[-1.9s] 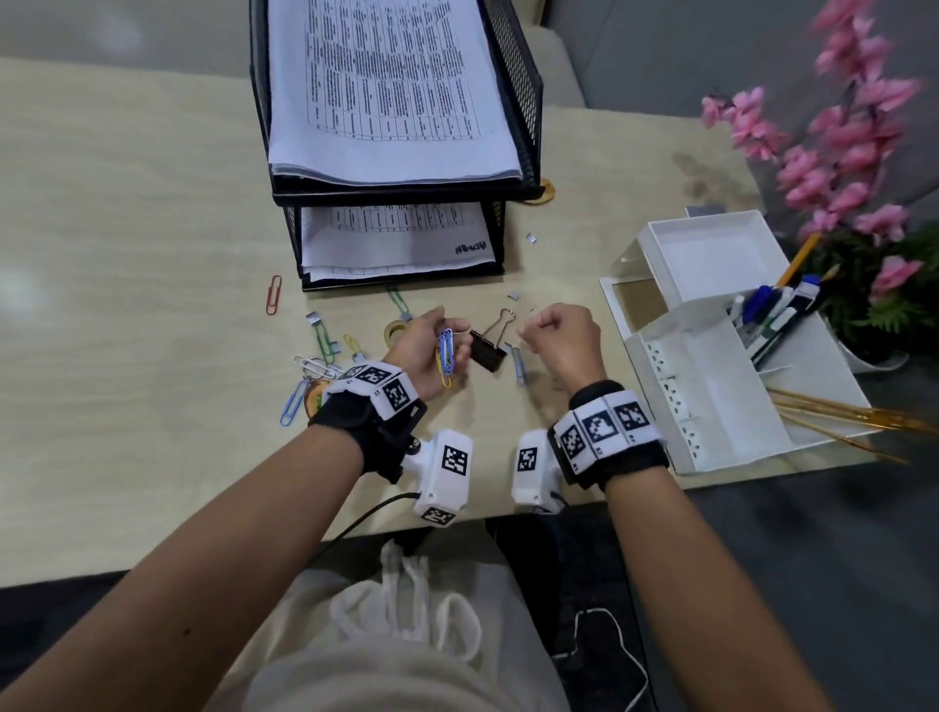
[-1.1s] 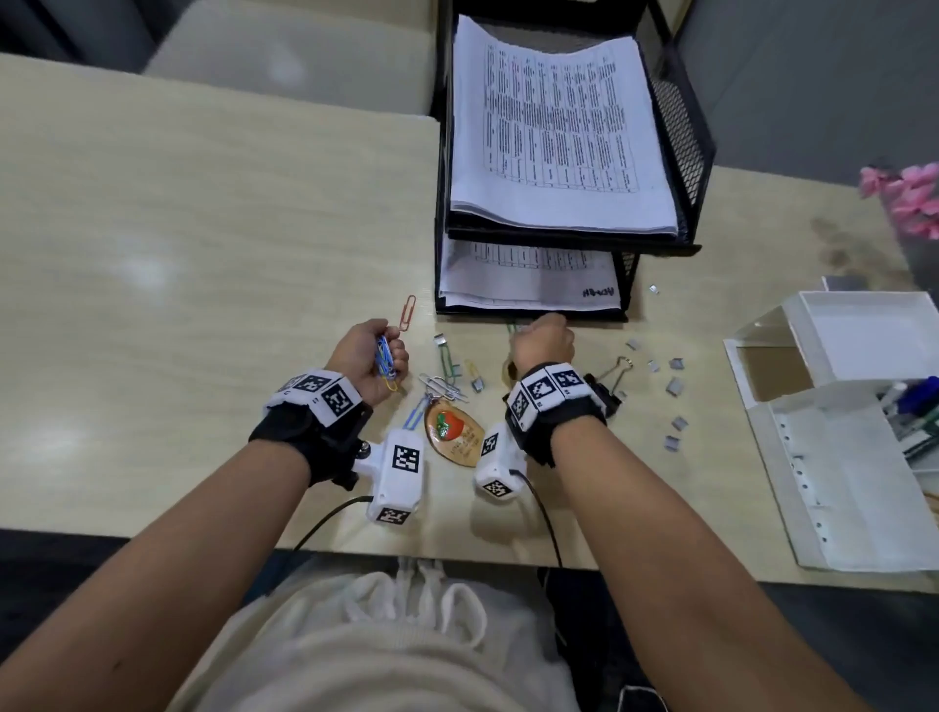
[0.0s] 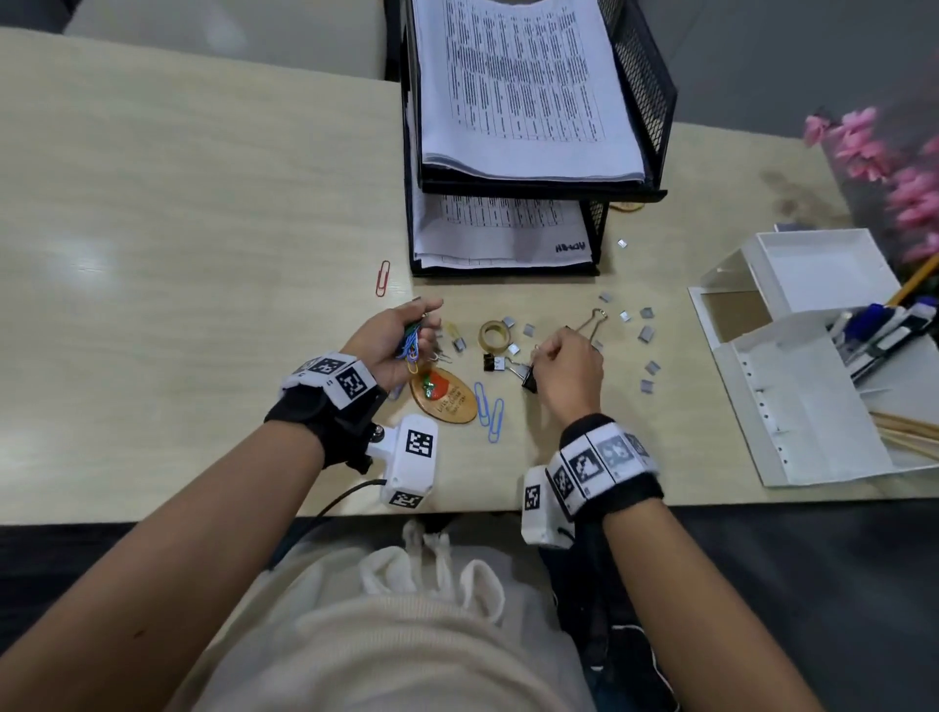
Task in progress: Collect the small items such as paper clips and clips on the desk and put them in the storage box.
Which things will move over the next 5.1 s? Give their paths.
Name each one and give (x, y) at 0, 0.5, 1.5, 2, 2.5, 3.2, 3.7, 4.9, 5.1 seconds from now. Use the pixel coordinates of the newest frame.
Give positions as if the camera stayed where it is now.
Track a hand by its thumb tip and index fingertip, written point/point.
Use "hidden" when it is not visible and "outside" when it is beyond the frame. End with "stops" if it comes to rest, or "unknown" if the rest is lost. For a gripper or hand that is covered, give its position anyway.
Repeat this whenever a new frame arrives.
bunch of colored paper clips: (411, 344) (398, 366) (340, 374) (331, 385) (355, 354) (346, 362) (323, 364) (384, 339) (536, 345)
left hand: (424, 304)/(437, 307) (405, 324)/(412, 336) (350, 338)/(350, 348) (329, 351)/(336, 354) (350, 312)/(365, 325) (345, 325)/(347, 334) (316, 326)/(321, 340) (383, 300)/(389, 315) (537, 305)/(559, 318)
right hand: (548, 353)/(536, 358) (516, 418)/(508, 421) (481, 363)/(473, 364) (449, 339)/(451, 336) (414, 297)/(424, 301) (433, 344)/(428, 342) (388, 354)/(400, 356) (456, 322)/(449, 320) (642, 356)/(649, 344)

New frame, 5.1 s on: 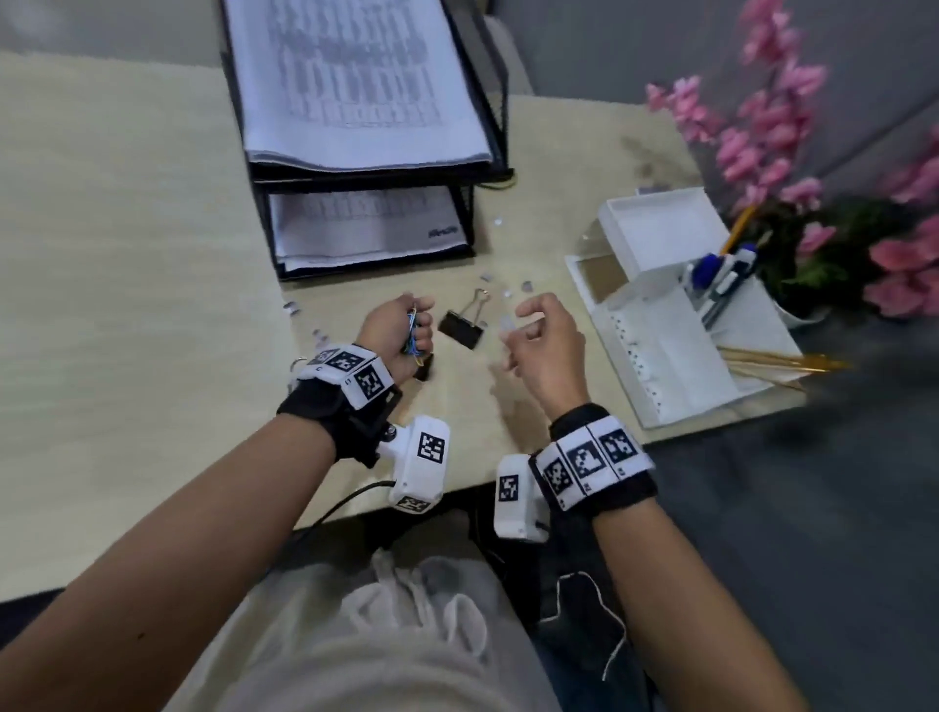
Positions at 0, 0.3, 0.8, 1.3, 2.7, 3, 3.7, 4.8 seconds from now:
bunch of colored paper clips: (412, 336) (612, 362) (638, 381) (661, 396) stops
bunch of small silver clips: hidden hidden hidden hidden (429, 297) (450, 305) (462, 327) (433, 338)
left hand: (409, 295)/(428, 306) (606, 321)/(623, 327) (672, 352)/(692, 377) (620, 313)/(641, 330) (429, 264)/(446, 271) (448, 277)/(464, 281) (462, 297)/(474, 306) (432, 310)/(444, 317)
right hand: (511, 332)/(513, 321) (687, 374)/(671, 366) (699, 393)/(688, 386) (703, 350)/(688, 339) (516, 254)/(496, 246) (540, 296)/(535, 306) (507, 277)/(492, 277) (497, 313)/(483, 310)

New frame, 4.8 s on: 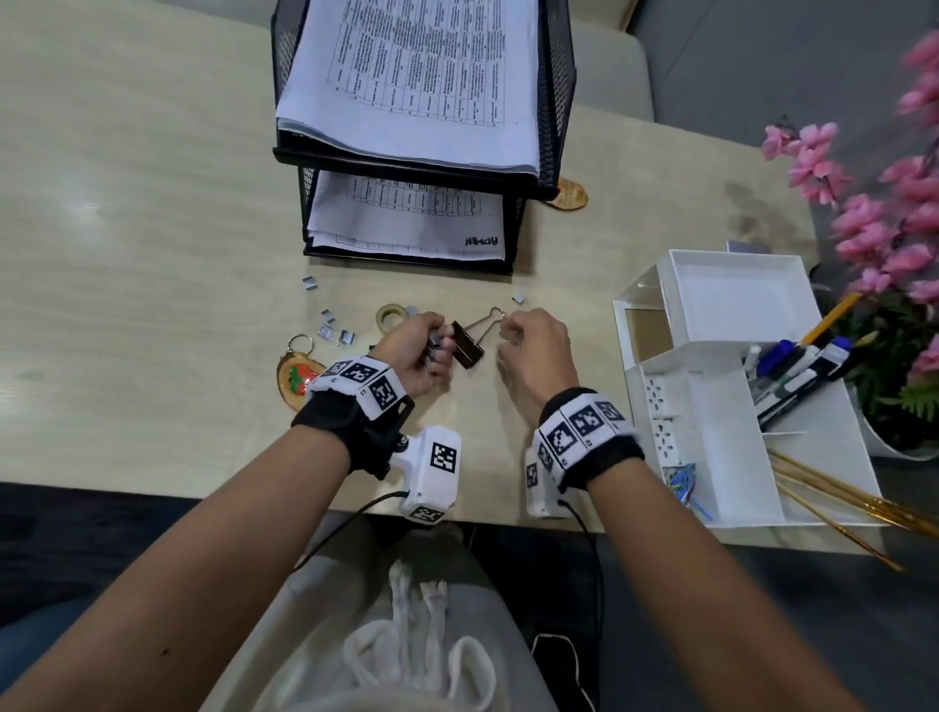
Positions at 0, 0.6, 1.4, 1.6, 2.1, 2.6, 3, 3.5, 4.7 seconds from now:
bunch of small silver clips: (433, 349) (324, 329) (290, 320) (310, 321) (291, 324) (283, 331) (278, 332) (284, 333) (253, 319)
left hand: (442, 320)/(446, 331) (331, 298)/(329, 307) (306, 292)/(298, 307) (321, 289)/(330, 304) (309, 298)/(295, 311) (304, 306)/(288, 316) (300, 306)/(284, 315) (302, 309)/(290, 317) (266, 291)/(262, 304)
right hand: (514, 341)/(502, 333) (525, 314)/(508, 316) (438, 325)/(422, 323) (409, 303)/(401, 296) (414, 342)/(412, 345) (382, 362)/(377, 351) (422, 331)/(415, 319) (401, 354)/(410, 363) (384, 337)/(388, 348)

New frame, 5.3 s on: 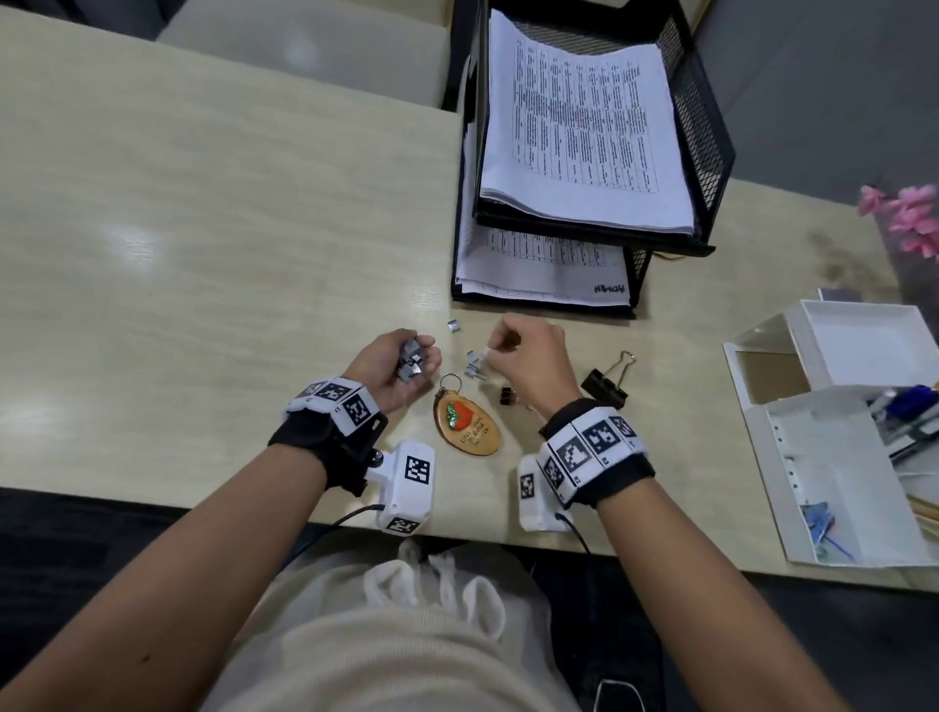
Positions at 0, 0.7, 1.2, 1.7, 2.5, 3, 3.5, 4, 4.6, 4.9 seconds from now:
bunch of small silver clips: (411, 360) (405, 358) (414, 353) (380, 351) (535, 355) (764, 439) hidden hidden (797, 479) (797, 479)
left hand: (415, 334)/(428, 342) (410, 332)/(416, 343) (422, 322)/(424, 334) (392, 332)/(386, 340) (548, 328)/(560, 344) (787, 422)/(806, 434) (830, 448)/(855, 453) unknown
right hand: (494, 356)/(488, 354) (488, 366)/(472, 366) (466, 332)/(461, 325) (456, 327)/(444, 332) (668, 354)/(673, 347) (848, 480)/(819, 476) (876, 525)/(854, 510) unknown

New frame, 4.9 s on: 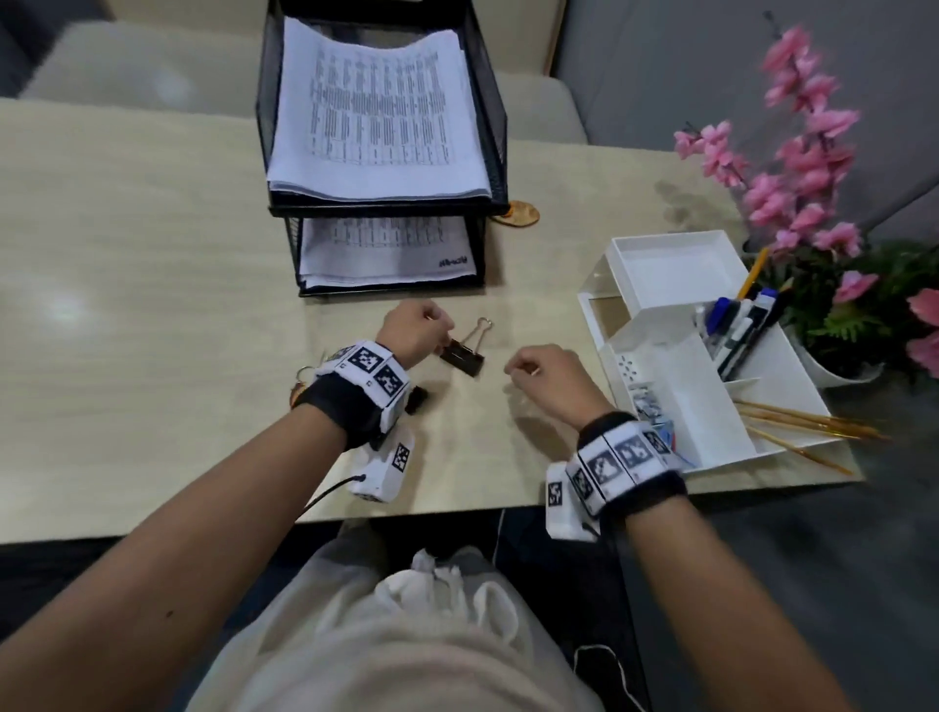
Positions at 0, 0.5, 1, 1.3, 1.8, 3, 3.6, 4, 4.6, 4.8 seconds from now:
large black binder clip: (462, 357) (472, 367) (680, 360) (664, 357) stops
medium black binder clip: (417, 398) (420, 392) (549, 348) (622, 329) (718, 390) hidden (691, 418) stops
small black binder clip: (365, 379) (365, 379) (365, 379) (365, 379) (365, 379) (365, 379) (376, 384) (505, 388) hidden hidden
wooden strawberry keychain: (299, 393) (299, 393) (299, 393) (299, 393) (299, 393) (299, 393) (336, 414) (454, 372) (641, 306) (654, 296)
left hand: (443, 321)/(455, 330) (411, 405)/(417, 373) (567, 357)/(554, 362) (638, 338)/(633, 341) (731, 392)/(715, 394) (578, 326)/(583, 295) (315, 445)/(333, 383) (451, 390)/(438, 367) (630, 325)/(618, 317) (652, 324)/(634, 319)
right hand: (516, 374)/(503, 379) (468, 380)/(479, 370) (684, 351)/(689, 351) (726, 373)/(709, 355) (752, 411)/(756, 396) (653, 342)/(632, 333) (390, 384)/(372, 384) (498, 395)/(500, 390) (700, 331)/(704, 323) (655, 292)/(655, 279)

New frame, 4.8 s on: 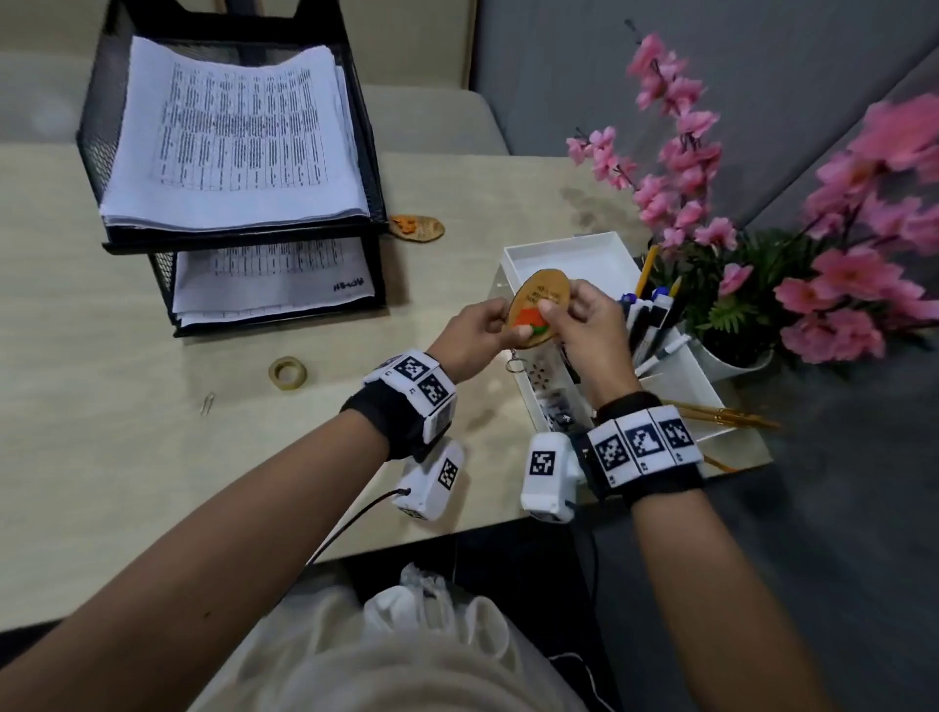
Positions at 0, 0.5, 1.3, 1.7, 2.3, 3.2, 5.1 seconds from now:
wooden strawberry keychain: (538, 307) (549, 271) (542, 284) (542, 284) (542, 284) (553, 287) (538, 278)
wooden keychain with orange design: (415, 228) (415, 228) (415, 228) (440, 231) (478, 236) (590, 276) (592, 271)
small roll of tape: (288, 373) (390, 354) (558, 324) (535, 371) stops
left hand: (541, 335)/(524, 331) (298, 382)/(289, 354) (534, 330)/(518, 265) (442, 233)/(430, 222) (476, 224)/(467, 228) (545, 294)/(544, 264) unknown
right hand: (542, 302)/(541, 289) (573, 258)/(556, 236) (569, 313)/(569, 306) (552, 342)/(542, 347) (586, 274)/(573, 273) (594, 258)/(574, 252) unknown

